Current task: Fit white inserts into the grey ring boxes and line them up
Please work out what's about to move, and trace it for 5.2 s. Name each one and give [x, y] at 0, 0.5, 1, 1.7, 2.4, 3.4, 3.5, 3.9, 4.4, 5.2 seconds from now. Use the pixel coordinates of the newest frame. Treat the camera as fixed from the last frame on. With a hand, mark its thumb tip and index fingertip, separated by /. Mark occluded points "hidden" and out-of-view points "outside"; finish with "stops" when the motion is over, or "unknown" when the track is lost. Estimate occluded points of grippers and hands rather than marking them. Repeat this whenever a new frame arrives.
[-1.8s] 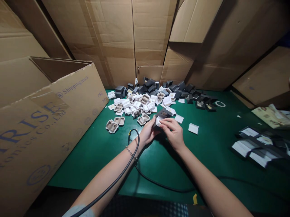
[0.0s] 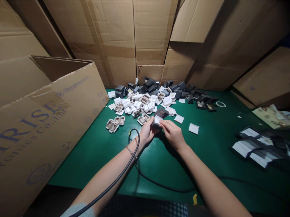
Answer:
grey ring box: [159, 118] [159, 117] [159, 117] [158, 118] [156, 117] [159, 117] [159, 117] [157, 116] [152, 118] [154, 120]

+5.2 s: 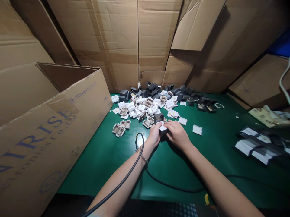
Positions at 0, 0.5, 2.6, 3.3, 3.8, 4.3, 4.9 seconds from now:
white ring cushion insert: [163, 127] [164, 127] [168, 130] [168, 129] [167, 128] [167, 129] [166, 131]
flat white lid insert: hidden hidden hidden [131, 118] [179, 122] [171, 125] [173, 125]
flat white lid insert: [174, 114] [172, 114] [192, 124] stops
right hand: [168, 132]/[162, 127] [173, 119]/[172, 111] [123, 121]/[127, 117] [130, 114]/[129, 113] [178, 116]/[181, 117] [177, 122]/[177, 120] [176, 123]/[175, 120]

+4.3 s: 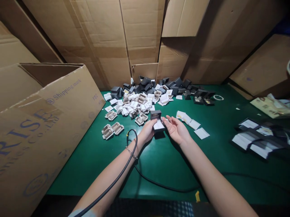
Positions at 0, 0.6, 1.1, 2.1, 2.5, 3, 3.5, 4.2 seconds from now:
grey ring box: [157, 121] [156, 123] [154, 121] [152, 119] [160, 121] [162, 122] [164, 125] [165, 126]
white ring cushion insert: [159, 125] [157, 128] [156, 126] [154, 123] [161, 126] [163, 128] [165, 130] [164, 132]
left hand: [158, 119]/[161, 119] [159, 121]/[162, 118] [156, 120]/[160, 118] [154, 119]/[158, 117] [162, 125]/[160, 115] [164, 127]/[162, 117] [165, 131]/[165, 118] [164, 133]/[166, 121]
right hand: [170, 118]/[169, 116] [168, 119]/[167, 116] [166, 119]/[166, 121] [167, 118]/[166, 120] [165, 119]/[165, 119] [165, 119]/[168, 118] [166, 119]/[170, 117] [167, 121]/[165, 119]

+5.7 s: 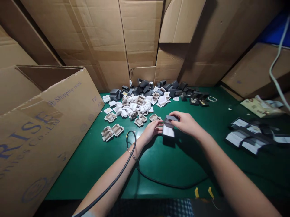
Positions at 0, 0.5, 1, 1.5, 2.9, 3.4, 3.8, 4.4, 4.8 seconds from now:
grey ring box: [169, 126] [217, 123] [225, 126] stops
white ring cushion insert: [169, 131] [215, 125] [221, 129] stops
flat white lid insert: [169, 124] [219, 120] hidden hidden hidden hidden hidden hidden hidden
grey ring box: [194, 101] [194, 101] [194, 101] [195, 100] [158, 117] [157, 117] [157, 117] [162, 118] [166, 119]
grey ring box: [203, 101] [203, 101] [203, 101] [204, 97] [163, 112] stops
flat white lid insert: [184, 119] [184, 119] [184, 119] [184, 119] hidden [185, 120] [183, 114] [168, 122] [166, 124]
left hand: [160, 120]/[163, 122] [163, 123]/[164, 124] [162, 123]/[163, 123] [162, 123]/[163, 123] [160, 123]/[159, 117] [157, 122]/[155, 118] [156, 121]/[154, 121] [162, 122]/[162, 121] [166, 127]/[164, 119]
right hand: [173, 121]/[168, 119] [225, 118]/[216, 113] [219, 118]/[219, 112] [193, 106]/[193, 107] [178, 122]/[172, 116] [183, 121]/[183, 120] [186, 112]/[185, 114] [169, 118]/[169, 118] [168, 120]/[169, 120]

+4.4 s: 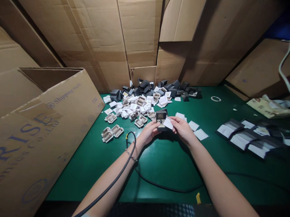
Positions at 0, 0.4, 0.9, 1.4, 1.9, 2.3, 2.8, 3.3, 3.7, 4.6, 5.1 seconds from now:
grey ring box: [161, 119] [166, 121] [166, 121] [166, 122] [167, 123] [167, 122] [168, 124] [167, 124] [164, 126] [165, 127] [165, 128]
left hand: [162, 123]/[163, 122] [166, 129]/[165, 120] [166, 129]/[166, 121] [166, 130]/[166, 122] [168, 131]/[167, 123] [168, 131]/[166, 122] [168, 133]/[168, 127] [168, 133]/[168, 128] [165, 132]/[166, 128] [167, 134]/[168, 128] [166, 131]/[164, 129]
right hand: [170, 119]/[169, 119] [169, 121]/[169, 121] [170, 121]/[174, 122] [170, 121]/[178, 126] [170, 122]/[174, 125] [170, 121]/[173, 125] [172, 123]/[172, 128] [171, 123]/[176, 118] [166, 126]/[164, 118] [163, 127]/[162, 125] [165, 130]/[162, 124]

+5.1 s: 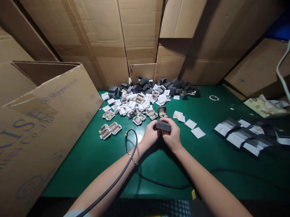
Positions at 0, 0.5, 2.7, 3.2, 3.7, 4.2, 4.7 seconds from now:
grey ring box: [163, 126] [162, 129] hidden [152, 118] [151, 121] [146, 120] [149, 122]
white ring cushion insert: [115, 128] [115, 128] [123, 121] [169, 115] [166, 119] [159, 117] [160, 118]
right hand: [163, 128]/[160, 122] [163, 132]/[158, 126] [125, 128]/[126, 123] [176, 108]/[163, 116] [169, 111]/[162, 119] [167, 115]/[166, 115] [158, 122]/[163, 112]

